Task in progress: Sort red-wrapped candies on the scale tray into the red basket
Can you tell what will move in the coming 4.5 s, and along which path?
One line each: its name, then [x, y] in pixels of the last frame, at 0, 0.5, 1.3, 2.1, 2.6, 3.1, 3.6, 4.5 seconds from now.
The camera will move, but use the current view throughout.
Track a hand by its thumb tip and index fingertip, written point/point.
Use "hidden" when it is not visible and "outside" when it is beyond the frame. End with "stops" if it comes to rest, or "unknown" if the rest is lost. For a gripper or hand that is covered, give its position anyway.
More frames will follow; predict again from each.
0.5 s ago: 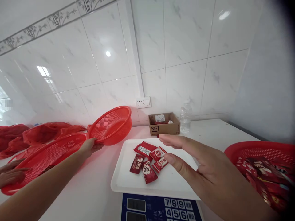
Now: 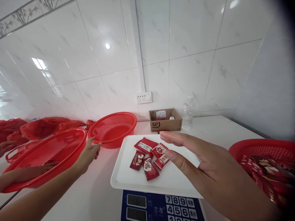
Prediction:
long red candy with white label: [146, 146] [146, 146] [146, 146] [146, 146] [146, 145] hidden hidden [113, 137]
small red and white candy: [162, 160] [162, 160] [162, 160] [162, 160] [172, 154] [143, 125] [127, 110] [116, 127]
left hand: [105, 141]/[102, 136] [159, 179]/[159, 151] [154, 164]/[148, 167] [145, 134]/[144, 129] [180, 162]/[176, 153] unknown
right hand: [168, 147]/[158, 135] [167, 146]/[158, 134] [165, 143]/[158, 134] [175, 135]/[168, 129] [177, 134]/[169, 130] [179, 136]/[171, 129] [178, 137]/[171, 131] [170, 176]/[160, 166]

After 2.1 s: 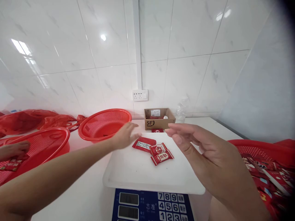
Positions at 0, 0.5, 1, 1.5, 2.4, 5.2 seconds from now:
long red candy with white label: [144, 145] [140, 143] hidden hidden [106, 134] [106, 134]
small red and white candy: [162, 157] [166, 152] [137, 121] [123, 106] [110, 124] [110, 124]
left hand: [140, 132]/[139, 127] [173, 160]/[169, 151] unknown
right hand: [174, 134]/[167, 128] [177, 133]/[168, 128] [178, 135]/[170, 128] [178, 136]/[170, 130] [169, 176]/[159, 165] [209, 157]/[215, 167]

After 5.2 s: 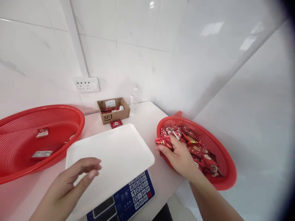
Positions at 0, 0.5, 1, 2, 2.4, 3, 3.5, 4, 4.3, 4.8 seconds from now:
red candy with large cream character: [164, 142] [107, 167] [102, 164] [109, 163] [105, 162] stops
small red and black candy: hidden hidden hidden hidden hidden [173, 151] [180, 139] [114, 167] [107, 177] [102, 180]
small orange-red candy with yellow text: hidden hidden hidden hidden hidden hidden hidden [122, 170] [116, 170] [116, 178]
right hand: [159, 144]/[161, 148] [107, 172]/[104, 149] [108, 176]/[112, 148] [120, 155]/[119, 174] [158, 145]/[155, 143] [167, 152]/[166, 148] [174, 139]/[175, 133] [110, 177]/[110, 160] [105, 185]/[110, 154] [109, 177]/[117, 184]

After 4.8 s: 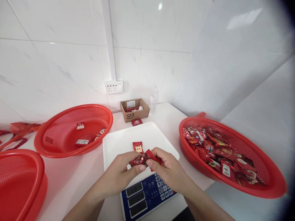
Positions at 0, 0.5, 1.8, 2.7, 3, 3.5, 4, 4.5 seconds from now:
small red and black candy: [139, 160] [133, 163] [134, 158] hidden hidden hidden hidden hidden
small orange-red candy with yellow text: [153, 158] [156, 151] [151, 144] stops
red packet with black and white picture: hidden hidden hidden [158, 149] [145, 156] [145, 159] [147, 162] [147, 166]
red packet with gold lettering: hidden hidden hidden [160, 162] [154, 170] [158, 168] hidden hidden
left hand: [147, 163]/[144, 169] [132, 162]/[130, 165] [134, 158]/[140, 153] [144, 161]/[145, 158] [147, 161]/[142, 163] [148, 162]/[149, 157] [150, 169]/[149, 165] [148, 173]/[146, 169]
right hand: [146, 158]/[151, 166] [154, 154]/[149, 143] [195, 150]/[191, 148] [162, 150]/[154, 135] [148, 162]/[143, 146] [148, 164]/[147, 166] [144, 167]/[148, 174] [143, 174]/[145, 175]

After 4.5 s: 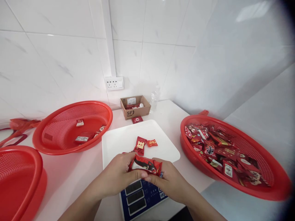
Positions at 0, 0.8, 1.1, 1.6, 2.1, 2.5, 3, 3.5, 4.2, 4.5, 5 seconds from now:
red packet with black and white picture: [146, 165] [143, 159] [142, 150] [144, 150] [145, 154] stops
red packet with gold lettering: hidden [145, 166] [147, 158] [148, 159] [150, 163] stops
left hand: [147, 173]/[145, 169] [131, 152]/[138, 153] [131, 151]/[137, 149] [133, 152]/[137, 149] [80, 165]/[82, 158] [107, 191]/[107, 185] [122, 189]/[120, 195] [122, 187]/[121, 196] [120, 190]/[120, 188] [119, 196]/[120, 193] [92, 200]/[86, 190]
right hand: [143, 173]/[144, 174] [148, 166]/[141, 160] [148, 160]/[143, 149] [155, 155]/[151, 145] [180, 169]/[177, 163] [173, 172]/[166, 161] [173, 176]/[164, 164] [173, 178]/[165, 165] [174, 171]/[166, 163] [177, 176]/[167, 167] [186, 162]/[181, 165]

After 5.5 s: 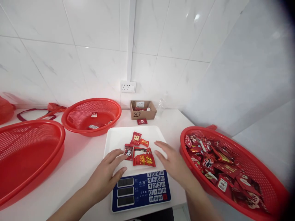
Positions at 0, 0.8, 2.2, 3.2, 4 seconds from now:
left hand: [123, 166]/[127, 157] [105, 160]/[107, 157] [110, 165]/[114, 161] [150, 169]/[150, 150] [136, 145]/[137, 136]
right hand: [157, 150]/[154, 143] [199, 168]/[195, 161] [163, 145]/[160, 141] [169, 167]/[169, 157] [140, 165]/[137, 148]

